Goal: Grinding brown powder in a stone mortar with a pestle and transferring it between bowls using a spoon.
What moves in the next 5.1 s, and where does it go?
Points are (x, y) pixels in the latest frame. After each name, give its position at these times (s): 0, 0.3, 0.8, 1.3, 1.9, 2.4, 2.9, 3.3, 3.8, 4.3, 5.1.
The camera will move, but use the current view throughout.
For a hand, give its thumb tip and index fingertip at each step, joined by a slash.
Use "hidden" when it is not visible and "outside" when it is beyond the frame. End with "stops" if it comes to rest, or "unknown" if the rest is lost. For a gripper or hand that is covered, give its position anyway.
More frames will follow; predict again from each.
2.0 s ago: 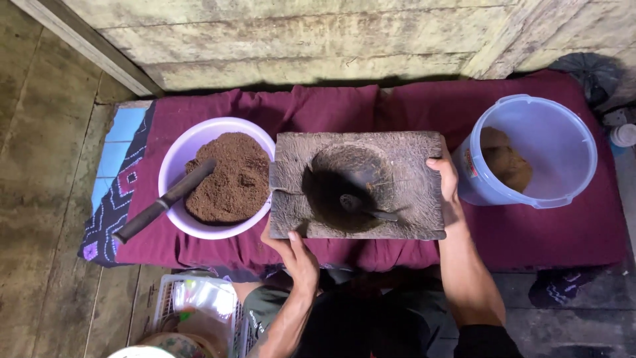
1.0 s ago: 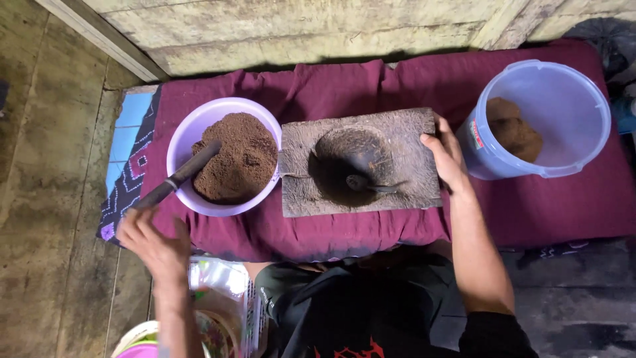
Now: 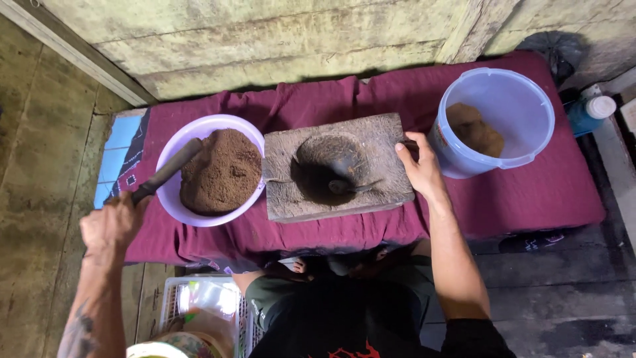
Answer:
long dark pestle: (154, 182) (113, 169) (213, 186) (290, 176) (283, 175) (288, 169) stops
translucent blue plastic bucket: (492, 123) (492, 123) (492, 123) (492, 123) (492, 123) (492, 123) (492, 123) (492, 123) (491, 114) (489, 120) (460, 241)
white plastic spoon: hidden hidden hidden hidden hidden hidden hidden hidden hidden (491, 124) (450, 207)
dark powder-coated spoon: (353, 188) (353, 188) (353, 188) (361, 188) (354, 183) (365, 195) (365, 195) (365, 195) hidden hidden hidden
left hand: (148, 198)/(123, 213) (105, 192)/(75, 209) (199, 193)/(177, 192) (267, 187)/(257, 184) (273, 185)/(260, 180) (245, 186)/(239, 154) (277, 209)/(265, 184) (278, 239)/(268, 235) (468, 134)/(441, 110) (462, 138)/(445, 99) (398, 240)/(410, 186)
right hand: (399, 149)/(407, 135) (400, 151)/(407, 137) (399, 153)/(406, 140) (368, 192)/(368, 182) (362, 194)/(362, 193) (411, 194)/(421, 169) (396, 205)/(411, 179) (504, 155)/(508, 147) (483, 149)/(486, 153) (507, 121)/(507, 120) (470, 214)/(464, 207)

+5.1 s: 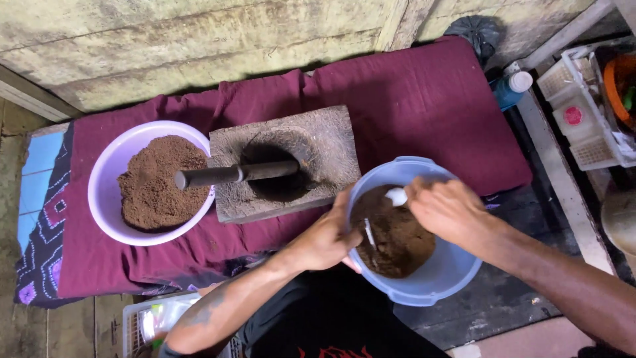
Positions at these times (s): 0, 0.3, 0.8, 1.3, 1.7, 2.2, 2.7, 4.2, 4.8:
translucent blue plastic bucket: (413, 231) (372, 246) (331, 258) (316, 262) (313, 264) (311, 267) (312, 271) (307, 272) (298, 276)
white plastic spoon: (404, 196) (359, 224) (321, 244) (320, 237) (326, 203) (302, 164) (317, 191) (322, 264) (317, 231)
left hand: (357, 238)/(363, 182) (323, 259)/(330, 199) (288, 271)/(292, 217) (269, 273)/(276, 219) (263, 279)/(269, 223) (260, 283)/(263, 229) (260, 285)/(265, 230) (259, 290)/(264, 236) (250, 293)/(256, 240)
right hand: (423, 201)/(417, 194) (376, 225)/(369, 214) (331, 235)/(339, 243) (343, 231)/(349, 233) (350, 198)/(349, 200) (327, 159)/(323, 160) (343, 185)/(341, 185) (338, 249)/(338, 253) (333, 222)/(335, 225)

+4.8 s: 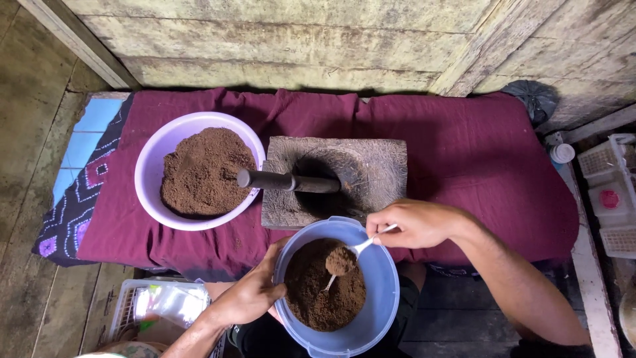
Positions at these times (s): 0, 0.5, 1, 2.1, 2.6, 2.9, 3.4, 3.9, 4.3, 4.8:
white plastic spoon: (360, 248) (355, 184) (356, 204) (348, 288) (335, 237) (323, 258) (319, 277) (350, 254) (356, 189) (350, 165)
left hand: (281, 294)/(295, 242) (280, 295)/(293, 245) (279, 293)/(291, 243) (281, 294)/(283, 241) (284, 295)/(286, 241) (288, 294)/(278, 244) (285, 295)/(281, 242) (276, 296)/(277, 241) (277, 296)/(277, 243) (275, 295)/(272, 245)
right hand: (378, 242)/(378, 245) (377, 186)/(375, 185) (385, 203)/(378, 197) (367, 272)/(369, 273) (353, 241)/(343, 222) (339, 254)/(334, 250) (335, 267)/(335, 270) (370, 248)/(369, 250) (381, 191)/(377, 191) (377, 171)/(372, 163)

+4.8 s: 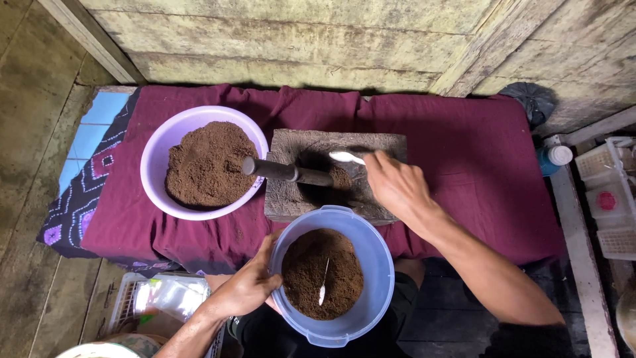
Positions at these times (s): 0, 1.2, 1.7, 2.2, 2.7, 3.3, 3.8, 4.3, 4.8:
long dark pestle: (291, 173) (291, 173) (291, 173) (291, 173) (306, 173) (342, 163) (348, 159) (369, 158) (395, 188)
translucent blue plastic bucket: (332, 276) (508, 261) (501, 172) (479, 168) stops
white plastic spoon: (353, 158) (490, 196) stops
dark powder-coated spoon: hidden (368, 212) (368, 212) (368, 212) hidden hidden hidden (309, 175) (322, 178)
left hand: (278, 285)/(276, 236) (367, 268)/(379, 246) (241, 207)/(232, 201) (262, 192)/(242, 164) (297, 179)/(291, 163) (356, 207)/(350, 204) (368, 202)/(363, 202) (305, 177)/(307, 170) (317, 178)/(317, 175)
right hand: (379, 166)/(374, 158) (575, 297)/(572, 296) (536, 215)/(525, 219) (510, 200)/(502, 213) (339, 200)/(343, 170) (333, 164)/(331, 153) (336, 161)/(337, 146) (370, 136)/(372, 137) (416, 187)/(411, 201)

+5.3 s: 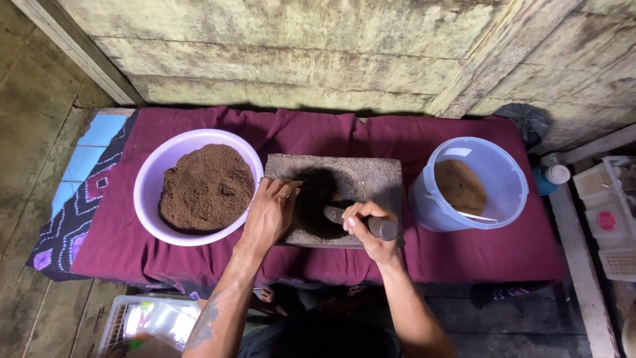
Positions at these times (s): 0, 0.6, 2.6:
long dark pestle: (358, 222) (378, 227) (351, 239)
right hand: (350, 213)/(355, 229) (391, 233)/(395, 245) (336, 244)/(344, 253)

